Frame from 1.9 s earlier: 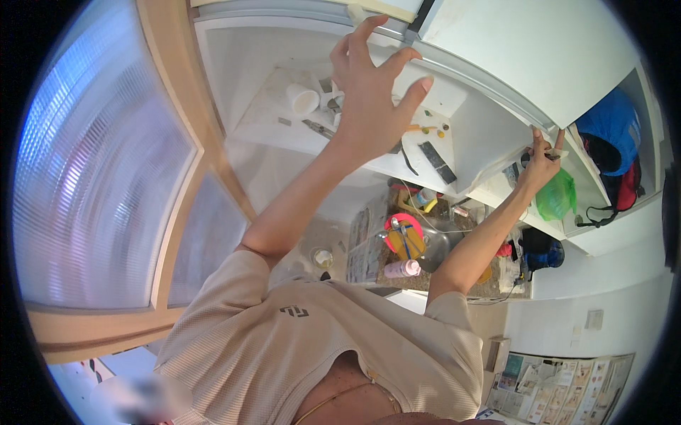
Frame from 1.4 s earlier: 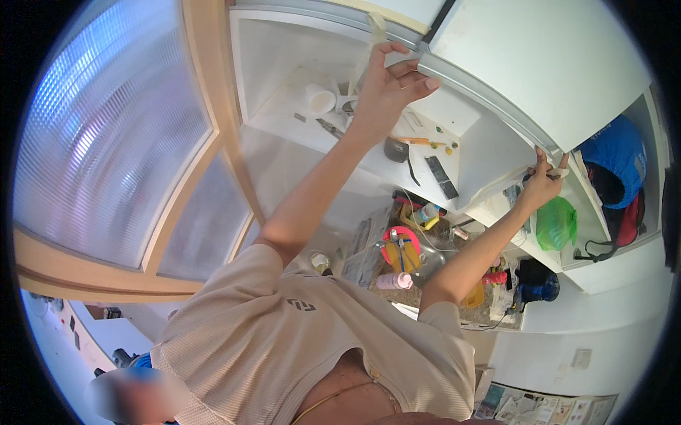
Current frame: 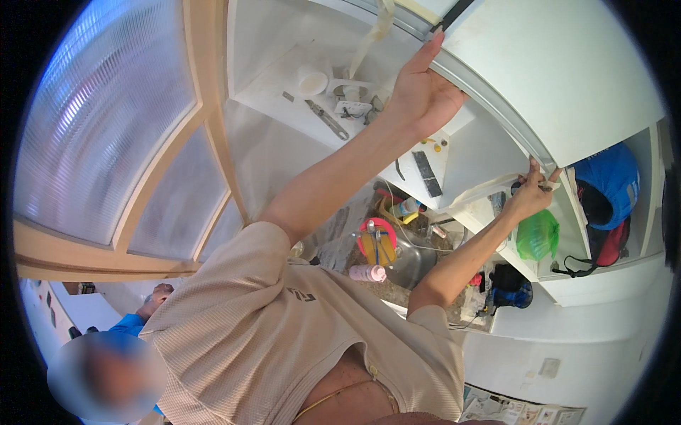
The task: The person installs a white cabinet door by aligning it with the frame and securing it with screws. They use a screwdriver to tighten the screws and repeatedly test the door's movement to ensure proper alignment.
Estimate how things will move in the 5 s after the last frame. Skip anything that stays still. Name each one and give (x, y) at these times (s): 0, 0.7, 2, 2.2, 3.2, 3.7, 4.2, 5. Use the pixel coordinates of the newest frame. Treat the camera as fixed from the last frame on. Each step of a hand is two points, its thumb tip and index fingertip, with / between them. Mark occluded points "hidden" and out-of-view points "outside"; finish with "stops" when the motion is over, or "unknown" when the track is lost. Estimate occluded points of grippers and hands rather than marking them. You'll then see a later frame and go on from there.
white cabinet door with aluminium edge handle: (559, 80) (584, 72) (571, 58) (568, 52) (574, 42) (570, 53) (559, 53) (559, 53)
stubby black and grey screwdriver: (534, 186) (541, 190) (538, 185) (536, 181) (541, 182) (539, 187) (505, 186) (503, 180)
left hand: (437, 34)/(467, 31) (481, 67)/(477, 55) (467, 45)/(453, 82) (464, 39)/(454, 77) (471, 58)/(459, 88) (469, 75)/(443, 99) (466, 63)/(451, 68) (460, 66)/(442, 65)
right hand: (533, 161)/(555, 168) (538, 164)/(560, 169) (535, 156)/(560, 162) (535, 153)/(558, 159) (535, 154)/(556, 159) (538, 157)/(554, 168) (500, 162)/(516, 176) (501, 158)/(510, 168)

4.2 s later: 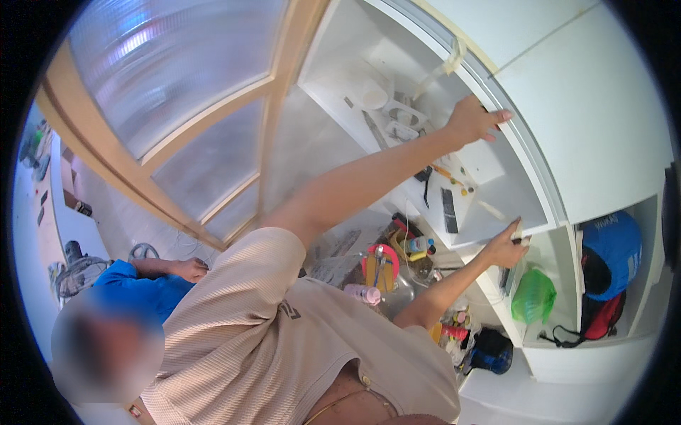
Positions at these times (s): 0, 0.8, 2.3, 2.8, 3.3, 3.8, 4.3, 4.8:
left hand: (512, 117)/(498, 120) (506, 118)/(491, 115) (497, 167)/(490, 138) (492, 137)/(487, 118) (491, 141)/(488, 111) (512, 117)/(486, 79) (510, 109)/(495, 85) (495, 109)/(491, 91)

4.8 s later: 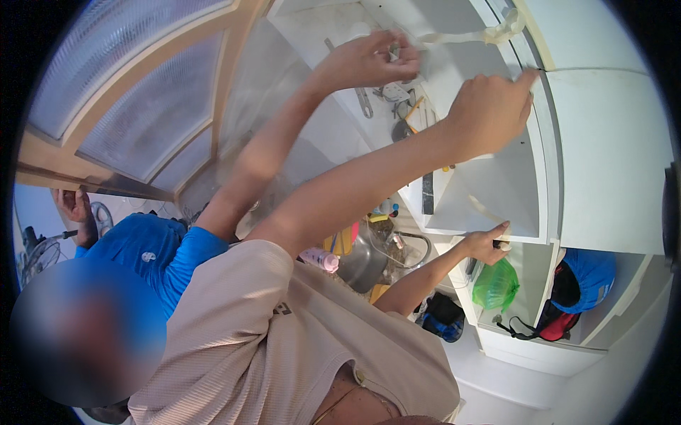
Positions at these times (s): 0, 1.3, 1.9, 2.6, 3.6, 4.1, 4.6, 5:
white cabinet door with aluminium edge handle: (575, 32) (575, 32) (575, 32) (575, 32) (572, 21) (567, 33) (554, 13) outside
stubby black and grey screwdriver: (498, 244) (497, 245) (497, 246) (497, 244) (495, 243) (492, 244) (492, 238) (477, 263)
left hand: (527, 104)/(526, 81) (537, 81)/(533, 80) (530, 84)/(522, 85) (523, 146)/(536, 118) (498, 58)/(511, 46) (505, 57)/(505, 44) (489, 49)/(496, 40) (446, 49)/outside
right hand: (508, 222)/(502, 233) (507, 222)/(504, 233) (507, 223)/(503, 233) (508, 221)/(501, 232) (505, 223)/(500, 232) (503, 222)/(502, 230) (501, 220)/(502, 228) (492, 244)/(495, 248)

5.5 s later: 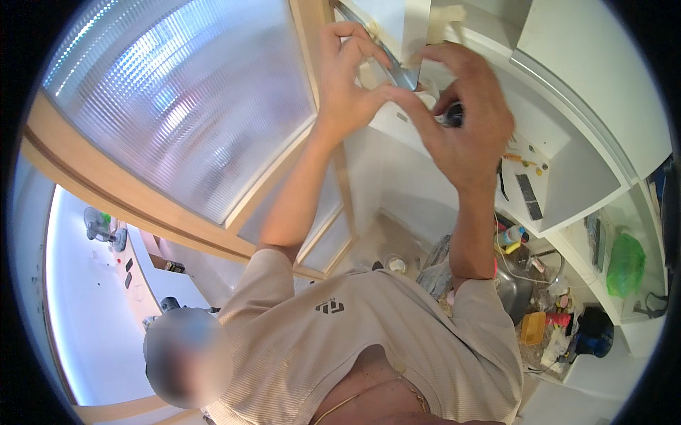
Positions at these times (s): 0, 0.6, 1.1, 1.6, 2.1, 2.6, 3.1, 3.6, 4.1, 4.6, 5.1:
white cabinet door with aluminium edge handle: (392, 19) (356, 1) (305, 4) (246, 5) (282, 10) outside outside outside outside outside (463, 9)
stubby black and grey screwdriver: (454, 115) (424, 100) (409, 44) (436, 93) (442, 138) (398, 102) (458, 99) (457, 98) (456, 97) (472, 92) (485, 91)
crumpled masking tape strip: (372, 32) hidden hidden hidden hidden (345, 45) (279, 71) (343, 55) (413, 49) (243, 37) (260, 24)
long masking tape strip: (445, 21) (410, 32) (388, 16) (394, 38) (406, 144) (403, 125) (401, 109) (405, 107) (410, 105) (414, 104) (425, 97)
left hand: (405, 87)/(383, 63) (380, 106)/(345, 31) (325, 75)/(324, 60) (253, 52)/(185, 58) (287, 69)/(245, 41) (343, 43)/(346, 30) (259, 58)/(266, 44) (447, 65)/(434, 42) (390, 40)/(387, 42) (207, 59)/(216, 49) (198, 35)/(199, 33)
right hand: (397, 90)/(434, 53) (393, 63)/(397, 48) (425, 17)/(425, 15) (425, 74)/(428, 64) (403, 126)/(417, 109) (348, 79)/(388, 32) (418, 61)/(432, 55) (424, 65)/(438, 63) (420, 59)/(438, 57) (438, 54)/(446, 55) (450, 51)/(458, 53)

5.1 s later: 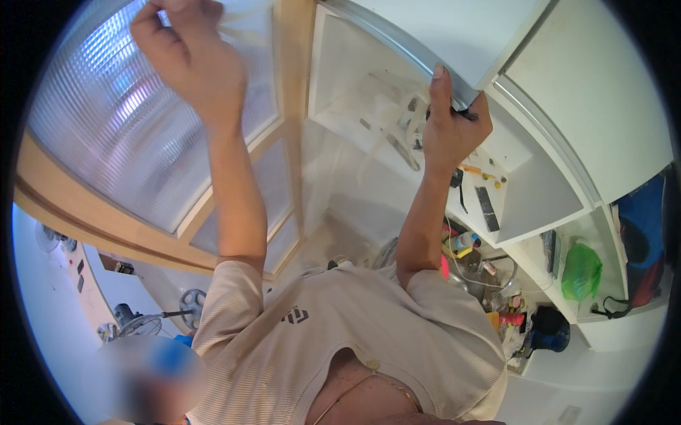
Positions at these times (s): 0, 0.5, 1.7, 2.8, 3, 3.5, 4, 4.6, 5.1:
white cabinet door with aluminium edge handle: (458, 27) (448, 28) outside (468, 8) (464, 12) (472, 20) (471, 24) (470, 23) (457, 25)
stubby black and grey screwdriver: (464, 113) (463, 109) (477, 100) (505, 148) (519, 144) (552, 110) (551, 71) (551, 69) (538, 55)
crumpled masking tape strip: (234, 13) (301, 211) hidden hidden hidden hidden hidden hidden hidden
long masking tape strip: (399, 112) hidden (455, 125) (457, 142) (472, 154) (504, 148) (517, 125) (516, 130) (502, 109)
left hand: (161, 19)/(163, 17) (325, 177)/(324, 187) (373, 36)/(365, 25) (445, 64)/(446, 52) (452, 62)/(453, 54) (478, 77)/(477, 73) (482, 77)/(482, 74) (483, 78)/(484, 76) (471, 86)/(472, 78)
right hand: (436, 68)/(441, 70) (431, 70)/(442, 68) (483, 65)/(487, 74) (499, 114)/(517, 108) (512, 116)/(522, 108) (527, 85)/(538, 90) (520, 64)/(547, 78) (523, 64)/(548, 77) (506, 24)/(514, 49)

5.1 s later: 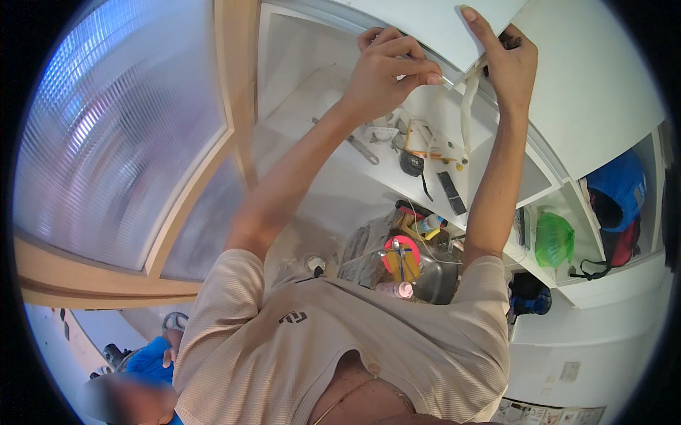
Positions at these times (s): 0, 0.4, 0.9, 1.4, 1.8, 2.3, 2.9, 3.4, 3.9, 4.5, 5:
white cabinet door with aluminium edge handle: (420, 16) (426, 14) (423, 35) (392, 31) (398, 28) (395, 31) (398, 27) (425, 6) (434, 7) (425, 23) (428, 15)
stubby black and grey screwdriver: (508, 45) (503, 55) (511, 57) (530, 130) (498, 105) (501, 110) (497, 109) (498, 55) (499, 55) (487, 69) (474, 88)
long masking tape strip: (468, 101) (402, 109) (449, 126) (497, 147) (464, 118) (468, 140) (459, 135) (424, 130) (436, 118) (451, 119) (443, 145)
left hand: (436, 79)/(436, 71) (349, 3)/(369, 6) outside outside outside outside outside/(380, 1) outside outside/(372, 6) outside outside
right hand: (475, 14)/(481, 39) (492, 10)/(473, 30) (537, 26)/(487, 20) (581, 130)/(569, 110) (554, 140)/(544, 112) (556, 136)/(541, 112) (549, 116)/(531, 83) (470, 15)/(467, 19) (478, 17)/(466, 29) (479, 32)/(470, 47) (421, 81)/(477, 48)

